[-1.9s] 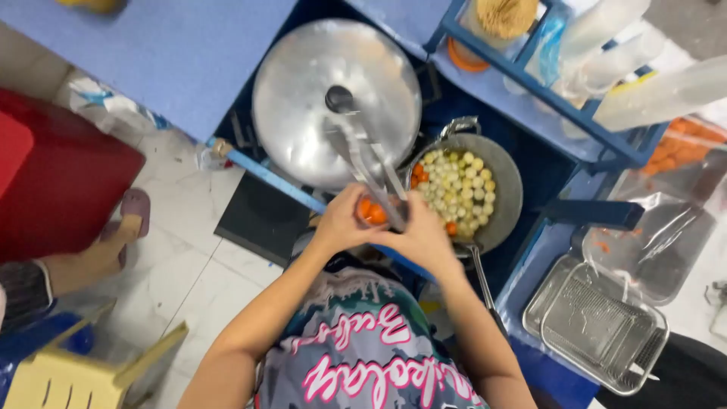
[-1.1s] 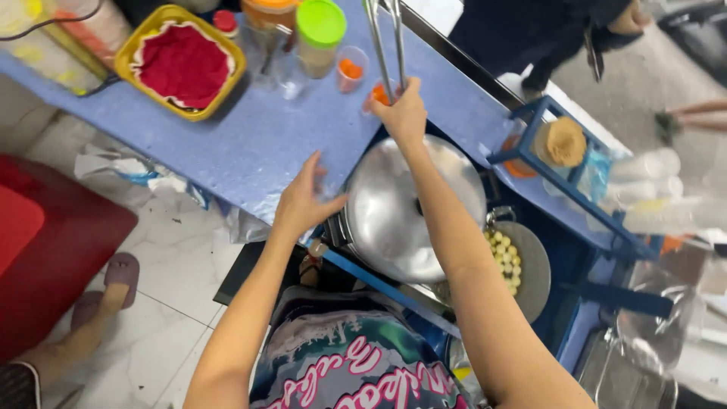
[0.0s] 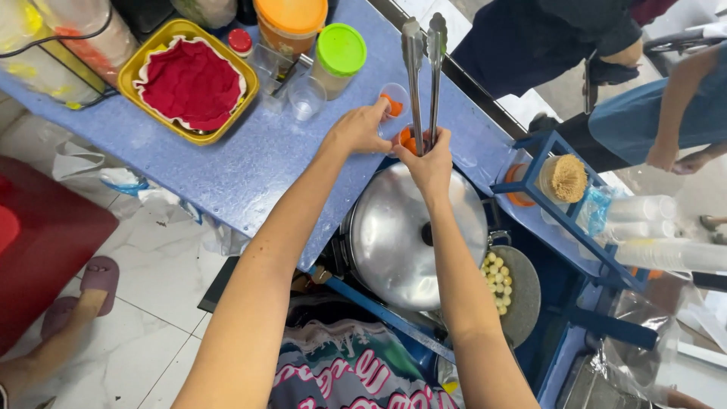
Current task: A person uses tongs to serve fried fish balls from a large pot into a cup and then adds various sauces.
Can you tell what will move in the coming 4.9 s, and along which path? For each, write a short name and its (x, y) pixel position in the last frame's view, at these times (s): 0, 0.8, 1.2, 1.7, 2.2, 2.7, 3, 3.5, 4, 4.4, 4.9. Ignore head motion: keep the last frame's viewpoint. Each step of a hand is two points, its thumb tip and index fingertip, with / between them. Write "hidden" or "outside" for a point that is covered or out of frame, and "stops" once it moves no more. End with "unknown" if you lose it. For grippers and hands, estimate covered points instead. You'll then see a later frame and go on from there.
metal tongs: (424, 82) (375, 53) (519, 224) (501, 339) (525, 346) (526, 354) (502, 306) (520, 349) (505, 306) (544, 352) (436, 253)
clear plastic cup for orange balls: (413, 140) (361, 112) stops
clear plastic cup for orange balls: hidden (352, 311) (398, 347) (514, 352) (492, 331) (486, 329) (488, 332) (482, 325) (485, 323) (503, 332) (469, 307)
left hand: (391, 150)/(388, 114) (350, 340)/(349, 297) (381, 372)/(392, 336) (499, 364)/(501, 334) (480, 343)/(477, 315) (474, 340)/(470, 313) (478, 344)/(474, 315) (476, 336)/(466, 309) (479, 337)/(473, 309) (500, 343)/(488, 312) (464, 310)/(450, 281)
right hand: (394, 149)/(425, 136) (342, 117)/(377, 108) (503, 268)/(517, 256) (517, 373)/(525, 361) (544, 377)/(543, 365) (550, 387)/(545, 373) (514, 328)/(514, 336) (547, 376)/(539, 365) (514, 328)/(518, 329) (571, 389)/(558, 374) (445, 323)/(461, 286)

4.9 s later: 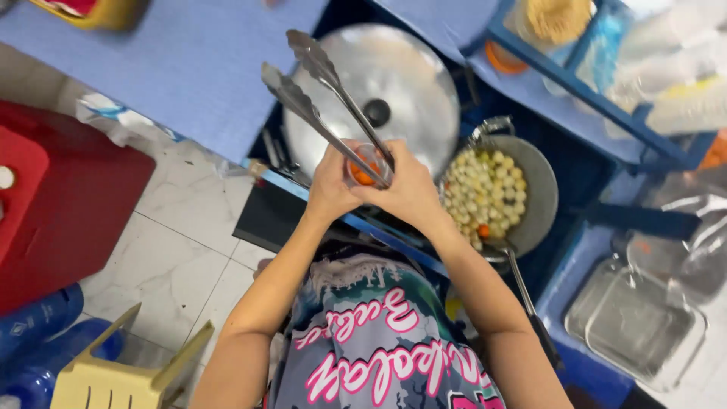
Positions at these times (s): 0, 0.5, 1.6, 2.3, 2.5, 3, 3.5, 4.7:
metal tongs: (329, 110) outside outside (531, 248) (519, 246) (523, 223) (506, 204) (492, 181)
clear plastic cup for orange balls: (366, 168) (270, 21) outside (297, 4) stops
clear plastic cup for orange balls: hidden (247, 110) (248, 51) (439, 227) (449, 228) (442, 213) (437, 211) (442, 218)
left hand: (385, 183)/(363, 149) (250, 106)/(234, 81) (230, 16)/(234, 16) (442, 246)/(454, 207) (453, 246)/(458, 213) (455, 229)/(457, 202) (446, 229)/(442, 200) (454, 236)/(454, 206)
right hand: (346, 191)/(377, 154) (248, 26)/(281, 13) (268, 11)/outside (547, 277)/(562, 276) (540, 270)/(541, 271) (544, 255)/(555, 247) (523, 226)/(532, 219) (505, 212)/(516, 212)

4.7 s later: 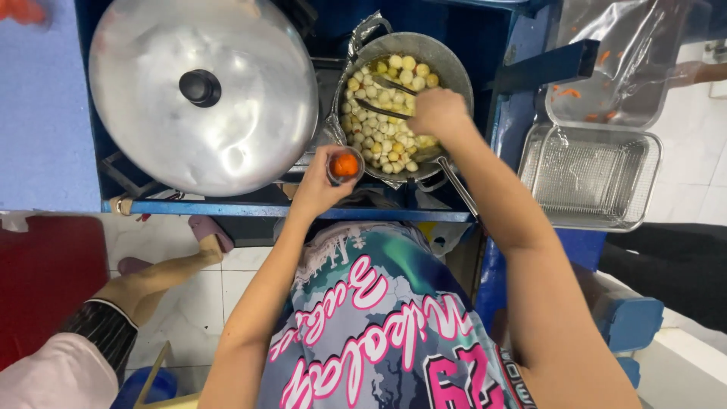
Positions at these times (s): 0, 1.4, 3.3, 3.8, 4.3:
metal tongs: (389, 98) (414, 142) (430, 174) (451, 161) (464, 147)
clear plastic cup for orange balls: (344, 166) (225, 193) (1, 48) stops
orange battered ball: hidden (383, 127) (396, 157) stops
left hand: (357, 181)/(343, 150) (262, 195)/(207, 170) outside unknown
right hand: (414, 125)/(428, 119) (439, 171)/(452, 160) (437, 207)/(447, 195) (453, 204)/(458, 191) (448, 194)/(446, 196)

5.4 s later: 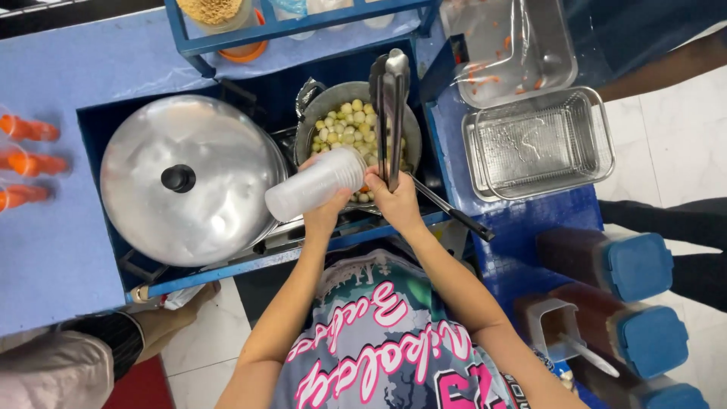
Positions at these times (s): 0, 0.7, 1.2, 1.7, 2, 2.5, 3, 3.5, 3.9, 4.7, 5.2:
metal tongs: (390, 119) (414, 107) (434, 134) (374, 128) (382, 186) (387, 186) (310, 159) (14, 193) (57, 154) (389, 146) (373, 138)
clear plastic cup for fish balls: hidden (383, 150) (389, 166) (365, 178) (290, 218) (263, 235) (213, 271) (115, 329) (107, 319) (273, 237) (307, 223)
orange battered ball: (365, 187) (365, 187) (363, 186) (361, 184) (360, 183) (360, 179) (244, 151) outside outside hidden hidden
left hand: (353, 185)/(318, 155) (341, 171)/(325, 157) unknown
right hand: (367, 176)/(366, 176) (404, 154)/(399, 159) (421, 171)/(413, 179) (388, 174)/(395, 174) (404, 201)/(420, 189) (410, 198)/(422, 192) (336, 182)/(350, 158) (75, 202)/(75, 177) (116, 193)/(114, 152) (415, 162)/(426, 155) (405, 159)/(411, 148)

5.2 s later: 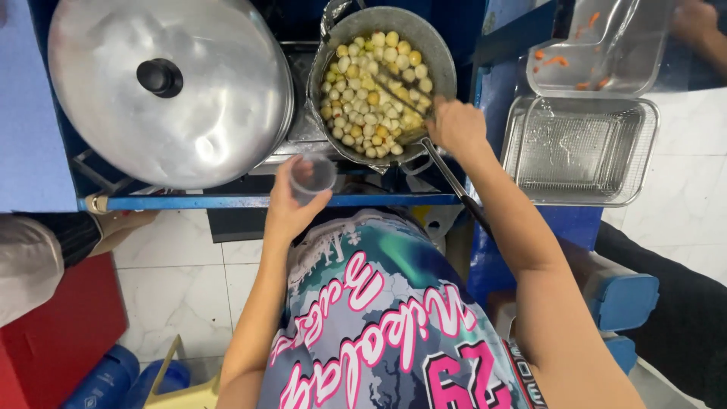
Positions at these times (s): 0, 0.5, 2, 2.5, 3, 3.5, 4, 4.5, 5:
metal tongs: (403, 91) (393, 128) (390, 66) (399, 116) (418, 146) (402, 139) (406, 135) (403, 132) (399, 161)
clear plastic cup for fish balls: (311, 178) (324, 136) (316, 150) (312, 139) (317, 148) (320, 150) (314, 149) (315, 148) (325, 152)
left hand: (330, 191)/(299, 154) (337, 153)/(316, 119) (327, 163)/(311, 132) (329, 156)/(305, 125) (332, 164)/(311, 131) (330, 167)/(314, 134) (329, 162)/(309, 129) (332, 163)/(305, 127) (338, 170)/(315, 131)
right hand: (431, 126)/(442, 115) (423, 162)/(435, 143) (419, 82)/(428, 72) (422, 150)/(434, 140) (452, 163)/(451, 148) (444, 150)/(444, 140) (435, 148)/(443, 145) (437, 141)/(444, 138) (427, 190)/(436, 165)

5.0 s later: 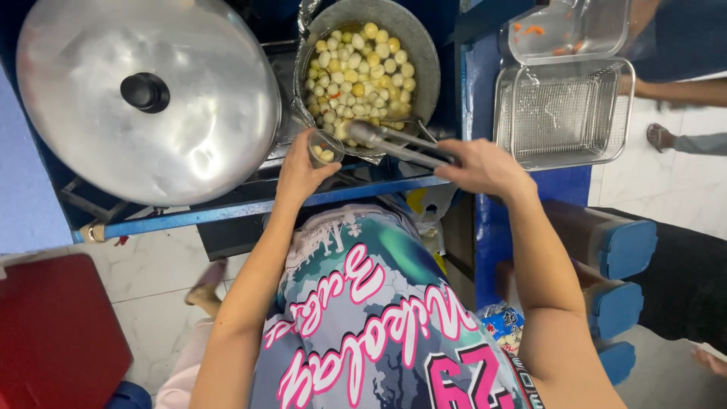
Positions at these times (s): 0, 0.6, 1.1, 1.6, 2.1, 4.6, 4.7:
metal tongs: (403, 145) (403, 92) (387, 138) (402, 89) (384, 128) hidden (544, 124)
clear plastic cup for fish balls: (325, 149) (317, 149) (319, 148) (316, 148) (316, 148) (313, 121) (317, 125)
left hand: (341, 165)/(312, 129) (331, 162)/(306, 129) (337, 163)/(307, 132) (335, 161)/(302, 132) (334, 161)/(302, 131) (344, 142)/(297, 94) (347, 144)/(300, 98)
right hand: (436, 170)/(439, 145) (429, 111)/(436, 104) (418, 171)/(424, 145) (421, 100)/(429, 102) (409, 159)/(417, 143) unknown

